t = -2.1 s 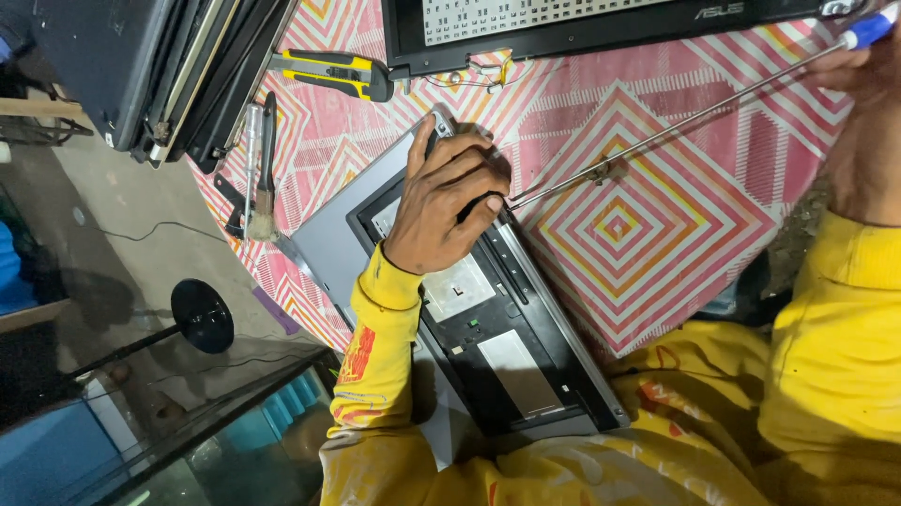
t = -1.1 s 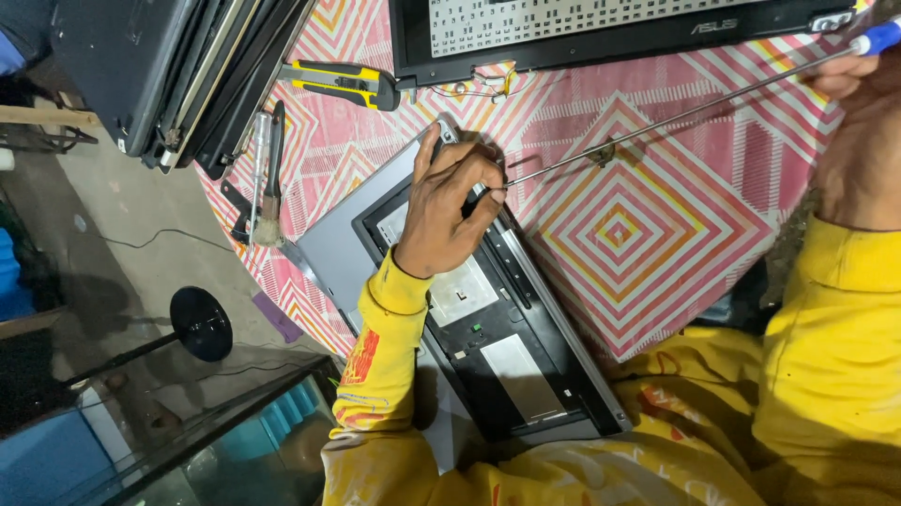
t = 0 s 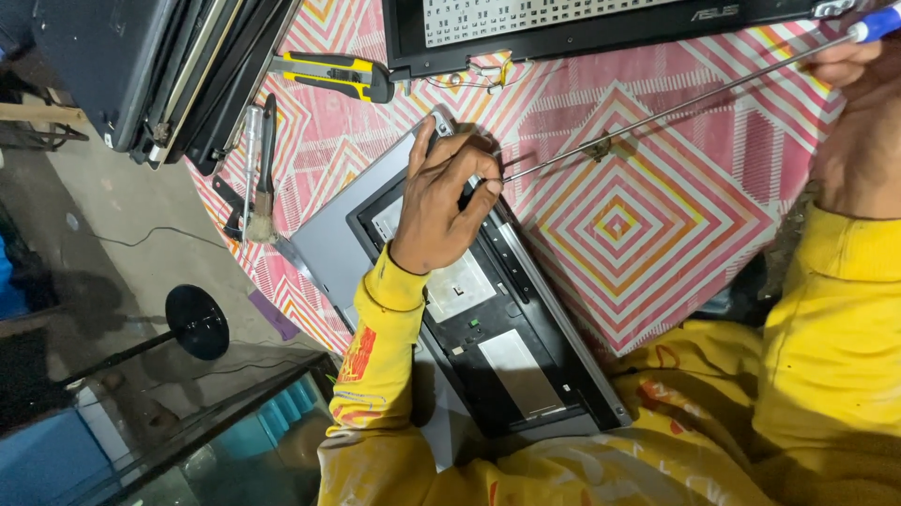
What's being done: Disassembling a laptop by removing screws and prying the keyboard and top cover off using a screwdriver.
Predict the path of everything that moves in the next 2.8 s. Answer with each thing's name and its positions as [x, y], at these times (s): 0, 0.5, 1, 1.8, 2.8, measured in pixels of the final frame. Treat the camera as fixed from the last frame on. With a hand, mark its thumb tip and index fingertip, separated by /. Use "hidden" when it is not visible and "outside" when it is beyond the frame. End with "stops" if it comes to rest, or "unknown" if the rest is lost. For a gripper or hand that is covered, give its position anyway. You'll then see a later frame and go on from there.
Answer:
right hand: outside/[852, 41] outside/[843, 50] outside/[849, 34] [898, 39]/[839, 38] [885, 34]/[828, 51]

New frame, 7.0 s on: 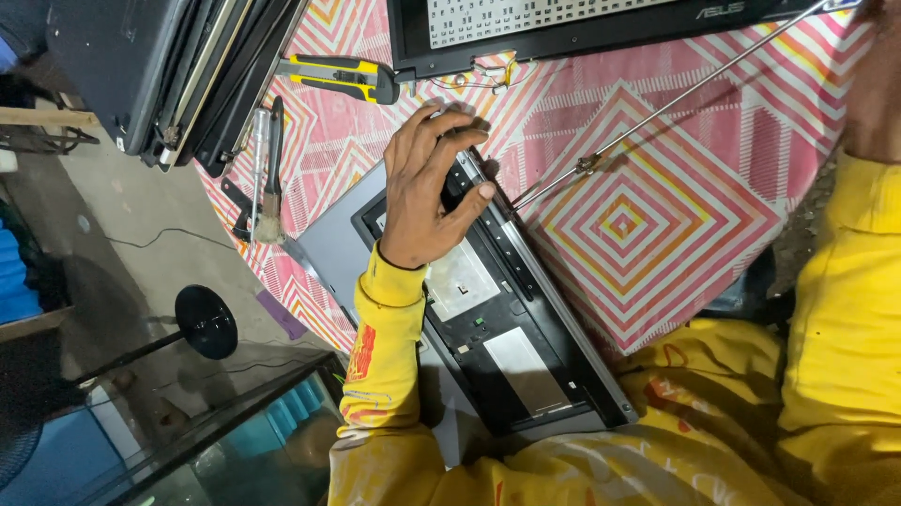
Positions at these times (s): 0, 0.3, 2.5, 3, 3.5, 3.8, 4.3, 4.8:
long screwdriver with blue handle: hidden [699, 81] [700, 81] [704, 82] [709, 83] [679, 92] [690, 74] [683, 75]
left hand: [494, 183]/[487, 139] [492, 176]/[484, 136] [452, 158]/[473, 135] [457, 158]/[477, 159] [455, 170]/[473, 140] [453, 167]/[466, 142] stops

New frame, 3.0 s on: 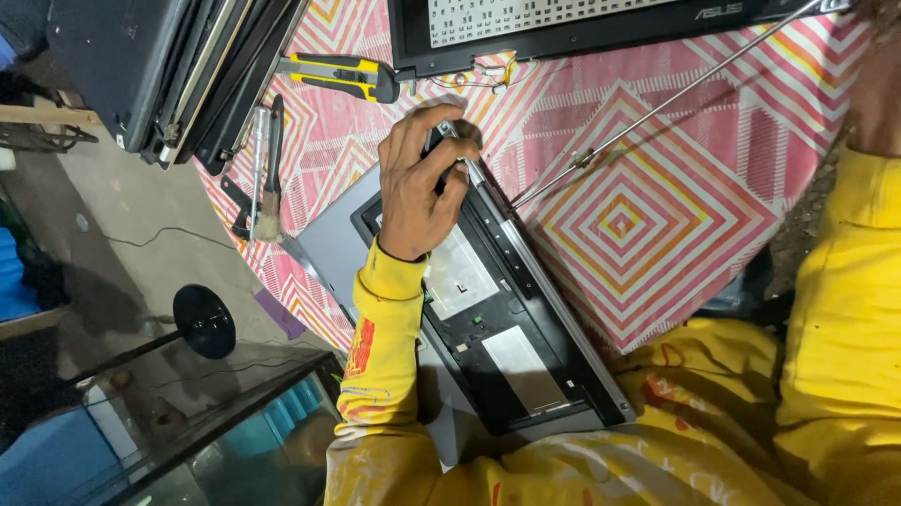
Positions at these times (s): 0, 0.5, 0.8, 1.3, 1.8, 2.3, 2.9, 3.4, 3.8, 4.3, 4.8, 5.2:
long screwdriver with blue handle: [702, 86] [707, 89] [676, 99] [688, 80] [681, 82] [685, 76] [673, 82] [673, 87] [671, 86] [619, 86] [626, 84] [633, 85]
silver laptop with keyboard removed: [466, 297] [466, 298] [459, 300] [455, 301] [455, 303] [453, 303] [453, 303] [451, 304] [452, 304] [446, 309] stops
left hand: [455, 162]/[475, 163] [454, 174]/[472, 144] [452, 170]/[465, 146] [450, 170]/[461, 147] [449, 171]/[461, 148] [468, 174]/[457, 157] [462, 164]/[459, 164] [458, 168]/[459, 167] [454, 166]/[456, 169] [400, 167]/[407, 159] [411, 169]/[411, 167] [412, 170]/[416, 165]

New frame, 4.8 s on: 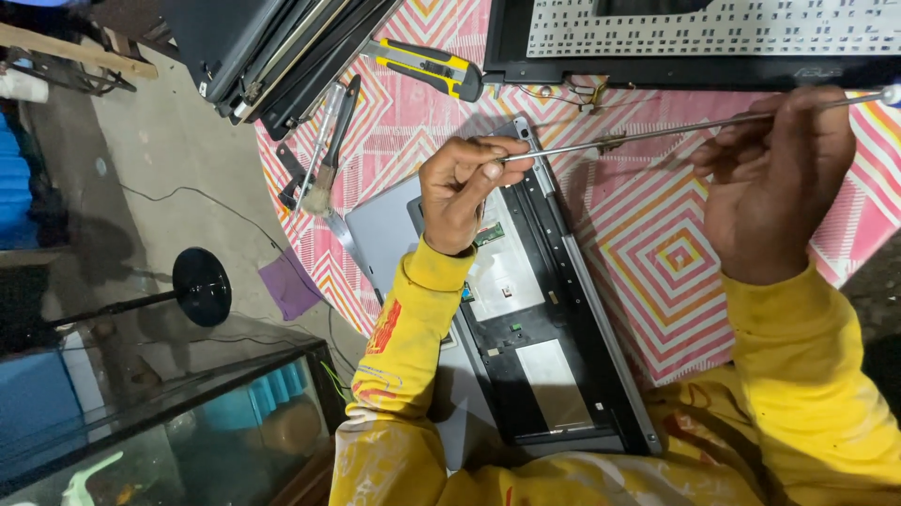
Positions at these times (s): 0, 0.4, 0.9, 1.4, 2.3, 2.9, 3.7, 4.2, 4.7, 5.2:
long screwdriver with blue handle: [732, 121] [741, 122] [746, 117] [756, 120] [767, 78] [749, 82] [751, 78] [749, 77] [748, 76] [761, 73]
silver laptop with keyboard removed: [501, 308] [501, 308] [501, 308] [501, 308] [516, 300] stops
left hand: [497, 165]/[497, 163] [499, 166]/[504, 162] [514, 170]/[515, 167] [524, 176]/[529, 169] [529, 167]/[556, 165] [528, 169]/[556, 165] [526, 172]/[554, 162] [530, 169]/[555, 162] [536, 165]/[556, 142] [551, 150]/[561, 135]
right hand: [794, 97]/[770, 114] [828, 90]/[795, 114] [804, 92]/[784, 116] [805, 97]/[781, 116] [818, 43]/[777, 68] [803, 45]/[766, 77] [792, 43]/[749, 75] [790, 45]/[754, 72] [767, 48]/[758, 67] [755, 42]/[742, 92]

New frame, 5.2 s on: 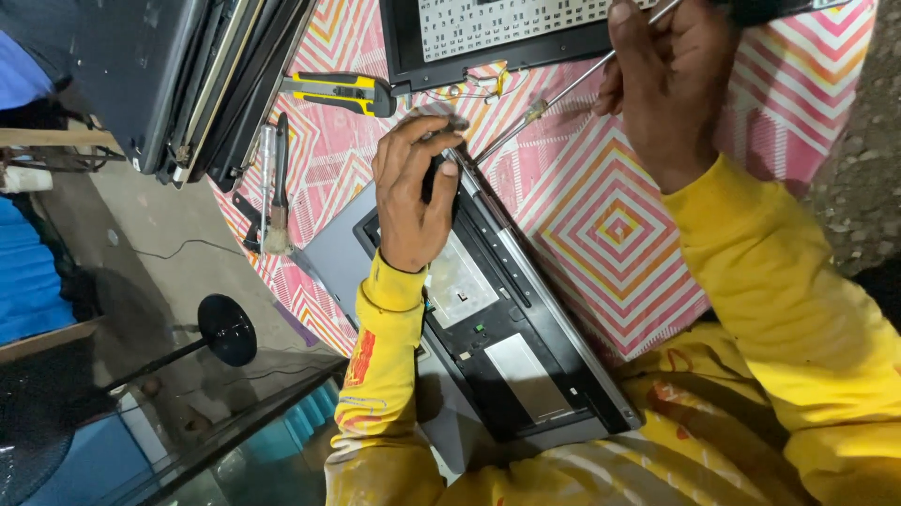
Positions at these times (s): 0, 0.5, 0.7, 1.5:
long screwdriver with blue handle: [636, 34] [659, 4] [661, 3] outside
left hand: [446, 160]/[459, 139] [545, 100]/[547, 90] [543, 103]/[549, 94] [490, 76]/[510, 68]
right hand: [619, 5]/[626, 55] outside/[623, 51] outside outside

